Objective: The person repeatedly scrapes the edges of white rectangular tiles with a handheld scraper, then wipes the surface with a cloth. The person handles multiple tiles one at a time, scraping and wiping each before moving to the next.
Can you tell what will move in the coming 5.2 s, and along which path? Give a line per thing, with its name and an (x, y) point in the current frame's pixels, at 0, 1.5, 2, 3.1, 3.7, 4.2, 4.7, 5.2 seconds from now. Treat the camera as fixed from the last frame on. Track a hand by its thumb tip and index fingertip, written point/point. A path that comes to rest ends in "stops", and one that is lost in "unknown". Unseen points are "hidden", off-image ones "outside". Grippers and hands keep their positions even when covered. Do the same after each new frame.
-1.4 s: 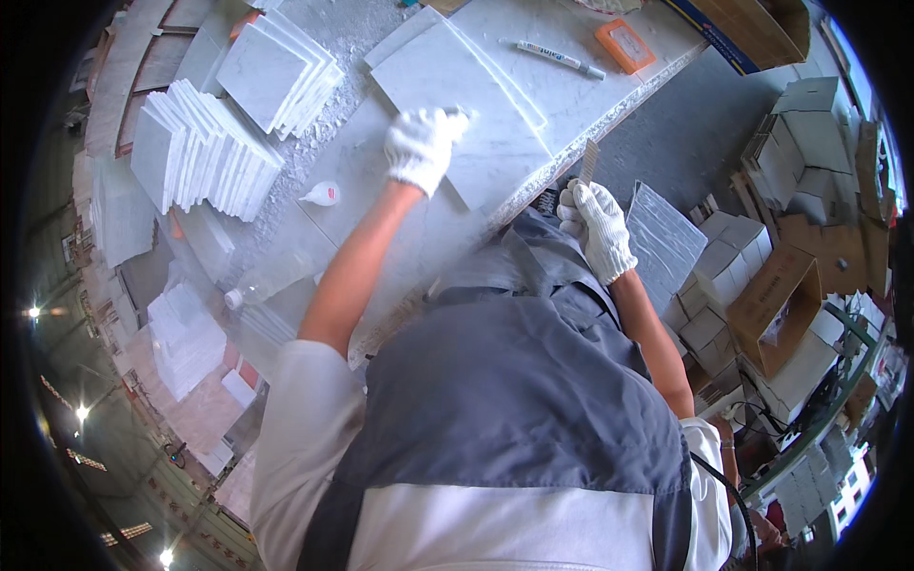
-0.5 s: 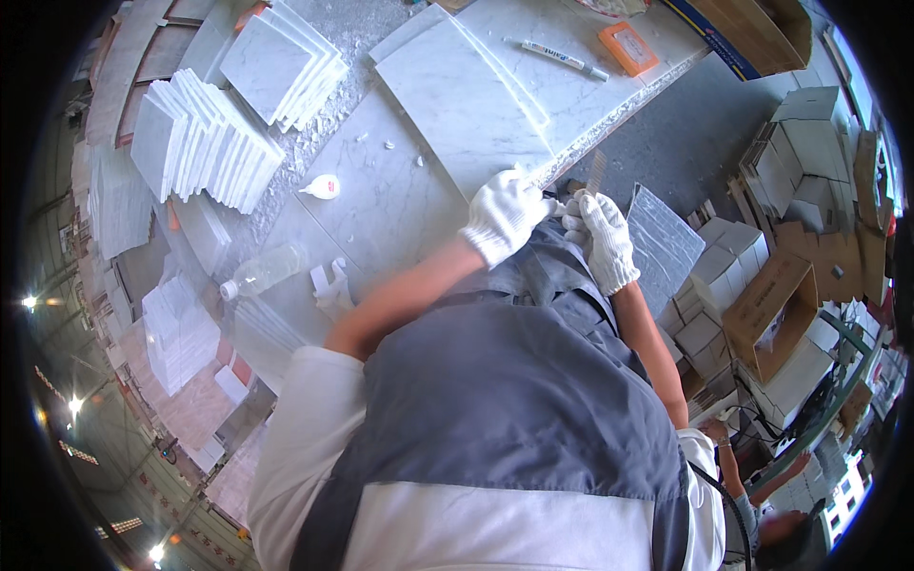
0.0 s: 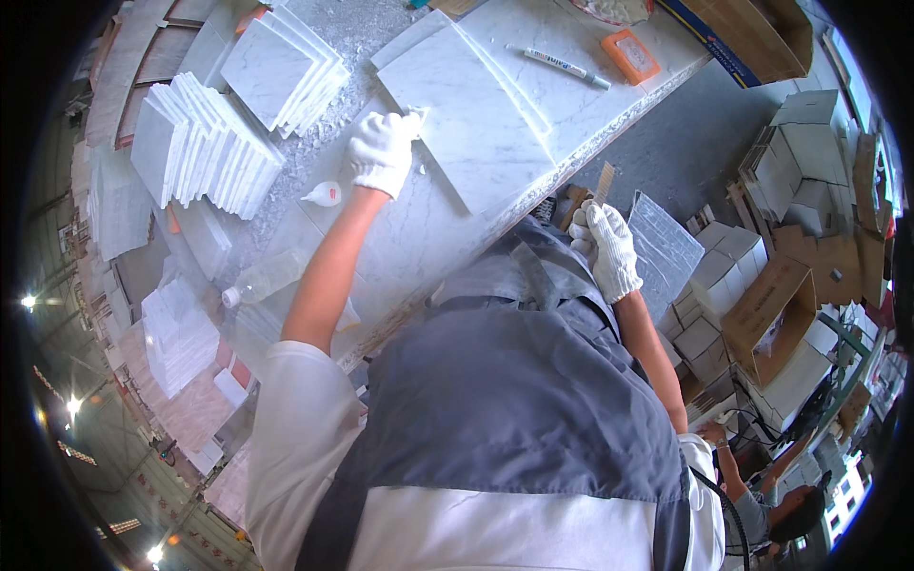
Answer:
flat metal scraper blade: (604, 183) (662, 199) (656, 239) (628, 282) (625, 280) (629, 272) (634, 261) (639, 247)
small white wiping cloth: (417, 117) (592, 201) (444, 34) (553, 112) (546, 107) (539, 103) (480, 85) (484, 88)
left hand: (410, 120)/(406, 120) (568, 195)/(583, 194) (440, 45)/(440, 34) (543, 118)/(549, 105) (466, 35)/(470, 25) (537, 115)/(544, 103) (474, 94)/(475, 80) (477, 100)/(477, 86)
right hand: (594, 210)/(585, 207) (642, 214)/(635, 211) (637, 250)/(629, 243) (618, 306)/(610, 302) (615, 304)/(606, 293) (612, 289)/(604, 281) (624, 279)/(615, 271) (626, 265)/(615, 258)

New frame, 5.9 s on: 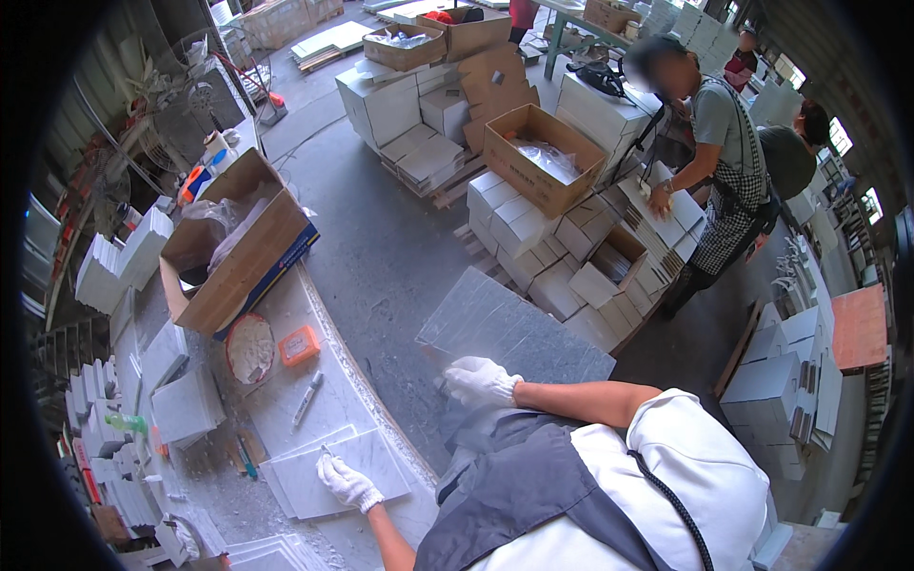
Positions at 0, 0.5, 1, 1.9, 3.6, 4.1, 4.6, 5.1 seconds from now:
flat metal scraper blade: (436, 361) hidden hidden (365, 404) hidden (493, 347) (479, 351) (454, 358)
small white wiping cloth: (324, 453) (324, 451) (325, 450) (330, 457) (372, 398) stops
left hand: (334, 461)/(325, 456) (332, 460)/(322, 454) (335, 459)/(327, 454) (338, 465)/(329, 461) (377, 412)/(370, 405) stops
right hand: (448, 375)/(445, 377) (482, 322)/(477, 318) (601, 177)/(591, 177) (379, 420)/(385, 427) (585, 265)/(578, 267) (495, 367)/(487, 371) (483, 372)/(476, 378) (466, 379)/(461, 376)

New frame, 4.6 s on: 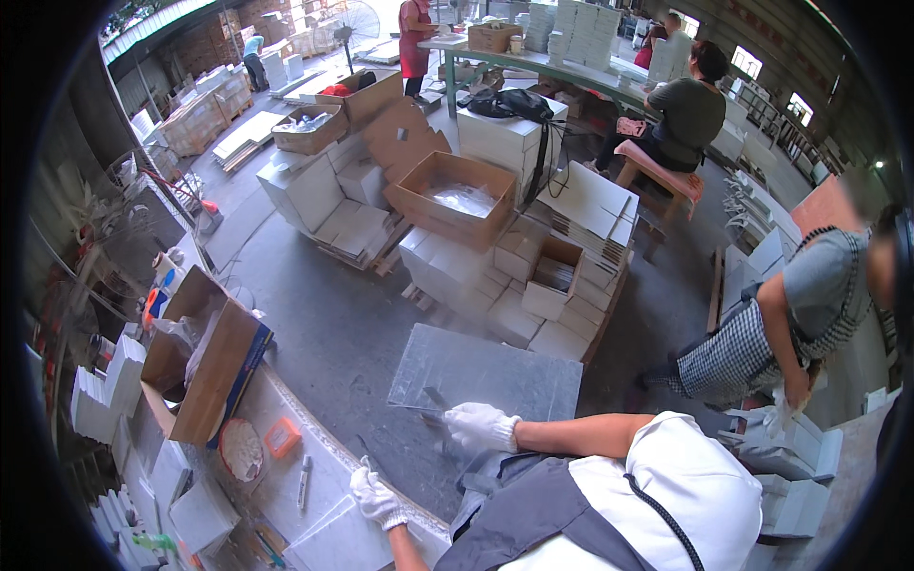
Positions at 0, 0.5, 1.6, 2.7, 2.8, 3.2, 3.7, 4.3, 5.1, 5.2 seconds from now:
flat metal scraper blade: (436, 398) (416, 411) (364, 415) (326, 445) (326, 444) (325, 446) (326, 460) (316, 438) (327, 444) (327, 446)
small white wiping cloth: (364, 463) (365, 464) (358, 464) (361, 489) (356, 494) outside outside (361, 467) (331, 523) (320, 534)
left hand: (370, 476)/(363, 472) (372, 477)/(364, 472) (370, 470)/(364, 469) (375, 488)/(364, 486) (372, 502)/(364, 501) outside outside (377, 479)/(372, 473) (330, 527)/(334, 533) (332, 530)/(335, 535)
right hand: (444, 416)/(442, 423) (432, 427)/(430, 425) (372, 423)/(373, 427) (342, 450)/(348, 453) (342, 450)/(346, 453) (341, 450)/(346, 453) (343, 462)/(347, 464) (330, 442)/(336, 443) (340, 444)/(349, 448) (342, 446)/(351, 449)

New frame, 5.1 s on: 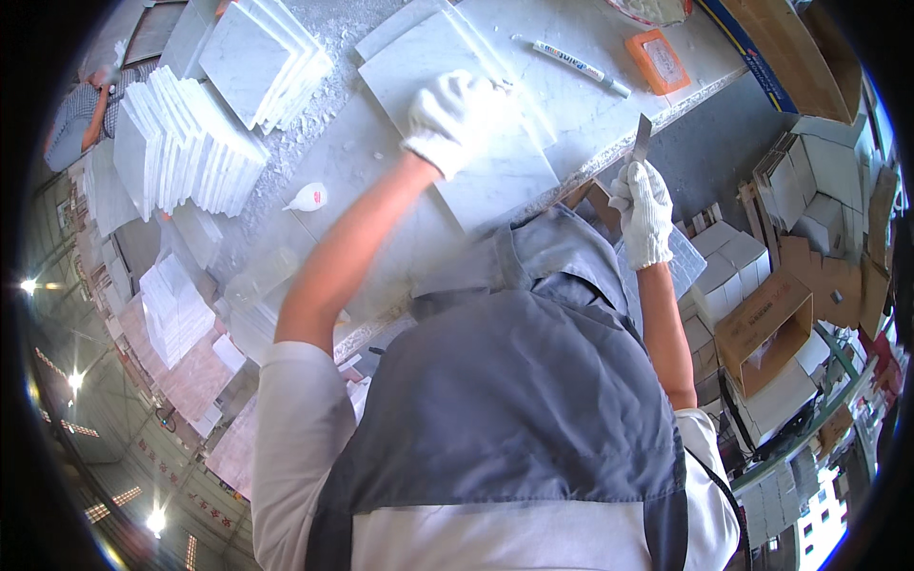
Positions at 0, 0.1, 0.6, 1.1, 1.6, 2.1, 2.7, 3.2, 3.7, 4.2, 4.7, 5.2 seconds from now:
flat metal scraper blade: (641, 138) (639, 137) (644, 144) (649, 148) (636, 144) (628, 144) (617, 149) (639, 146) (630, 118) (648, 54) (667, 3) (659, 16)
small white wiping cloth: (501, 89) (479, 61) (506, 86) (484, 81) (475, 74) (466, 70) (449, 68) (440, 185) (399, 182) (388, 180) (387, 176) (384, 184)
left hand: (495, 87)/(482, 86) (486, 86)/(475, 83) (488, 91)/(477, 82) (469, 91)/(463, 82) (476, 99)/(468, 93) (470, 96)/(465, 90) (445, 102)/(451, 89) (430, 209)/(427, 199) (402, 200)/(391, 189) (400, 192)/(385, 182) (412, 197)/(389, 181) (451, 186)/(439, 166)
right hand: (639, 164)/(625, 165) (636, 165)/(624, 168) (639, 172)/(627, 168) (641, 175)/(628, 169) (632, 173)/(619, 163) (627, 175)/(614, 166) (620, 179)/(607, 179) (633, 173)/(623, 166) (632, 146)/(629, 138) (663, 80)/(668, 64) (691, 27)/(689, 19) (678, 36)/(681, 28)

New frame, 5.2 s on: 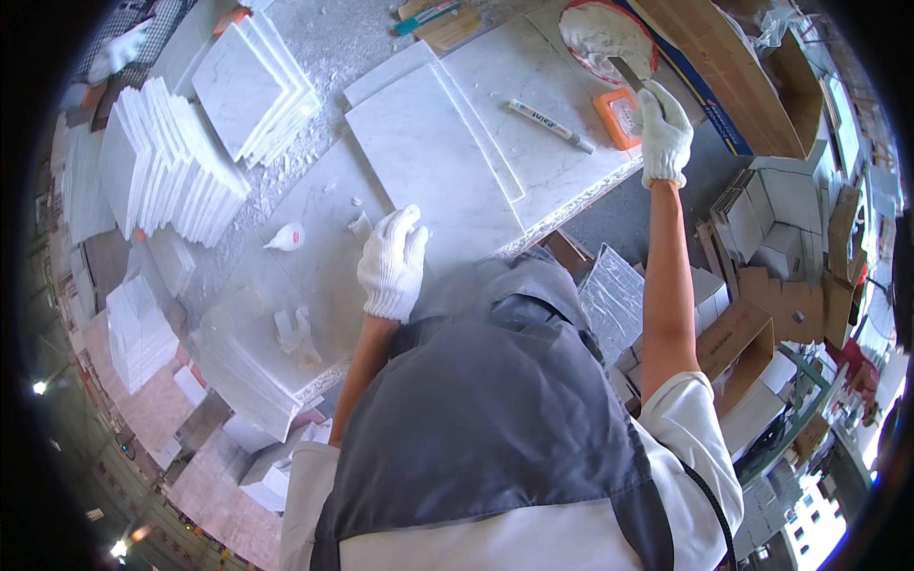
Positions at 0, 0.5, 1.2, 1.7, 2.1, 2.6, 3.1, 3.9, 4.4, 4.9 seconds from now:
flat metal scraper blade: (627, 74) (612, 71) (609, 72) (607, 72) (611, 83) (439, 174) (410, 168) (442, 182) (415, 184) (401, 174)
small white glue bottle: (287, 238) (287, 238) (287, 238) (287, 238) (287, 238) (287, 238) (287, 238) (288, 238) (285, 239) (313, 237)
left hand: (425, 235)/(415, 216) (434, 239)/(425, 220) (434, 241)/(426, 221) (435, 241)/(427, 223) (433, 241)/(427, 226) (432, 257)/(430, 250) (432, 259)/(429, 254) (307, 238)/(277, 249) (300, 228)/(292, 227) (328, 233)/(321, 224)
right hand: (643, 94)/(647, 85) (631, 83)/(632, 77) (629, 83)/(627, 79) (625, 82)/(622, 79) (629, 96)/(625, 90) (465, 173)/(463, 166) (431, 172)/(431, 156) (452, 215)/(446, 211) (428, 197)/(419, 169) (416, 191)/(405, 170)

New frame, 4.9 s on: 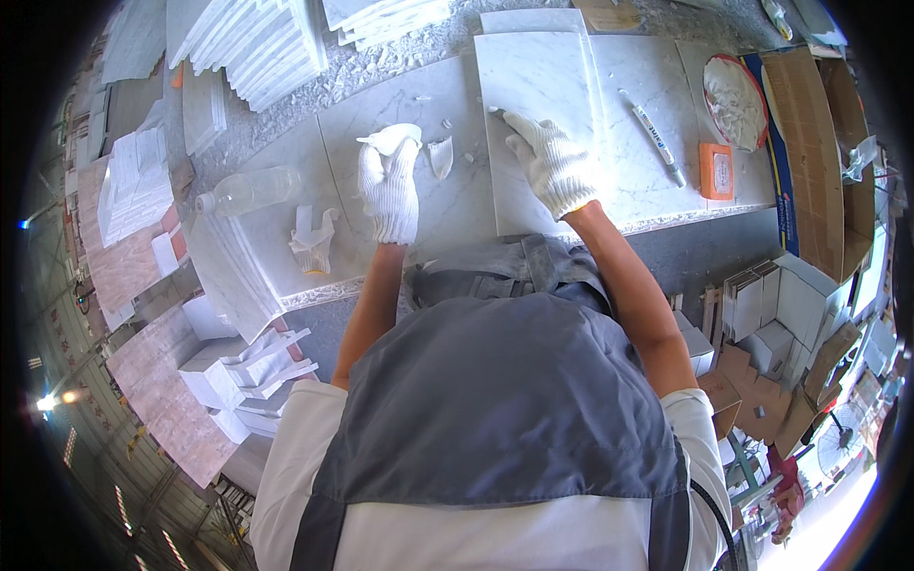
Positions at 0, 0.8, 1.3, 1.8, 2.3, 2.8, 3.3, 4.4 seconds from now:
flat metal scraper blade: (507, 118) (507, 125) (504, 134) (580, 178) (616, 430) (607, 546) hidden (584, 557)
small white glue bottle: (394, 138) (409, 143) (421, 146) (492, 134) (604, 140) (605, 235) (612, 263) (594, 314)
left hand: (406, 142)/(399, 130) (423, 151)/(417, 135) (429, 155)/(422, 141) (481, 139)/(476, 113) (601, 154)/(606, 117) (595, 233)/(615, 207) (604, 268)/(627, 231) (589, 312)/(610, 280)
right hand: (515, 141)/(513, 117) (515, 148)/(510, 122) (496, 168)/(494, 143) (570, 202)/(579, 171) (646, 357)/(659, 356) (598, 538)/(598, 548) (586, 453)/(596, 452) (575, 553)/(582, 546)

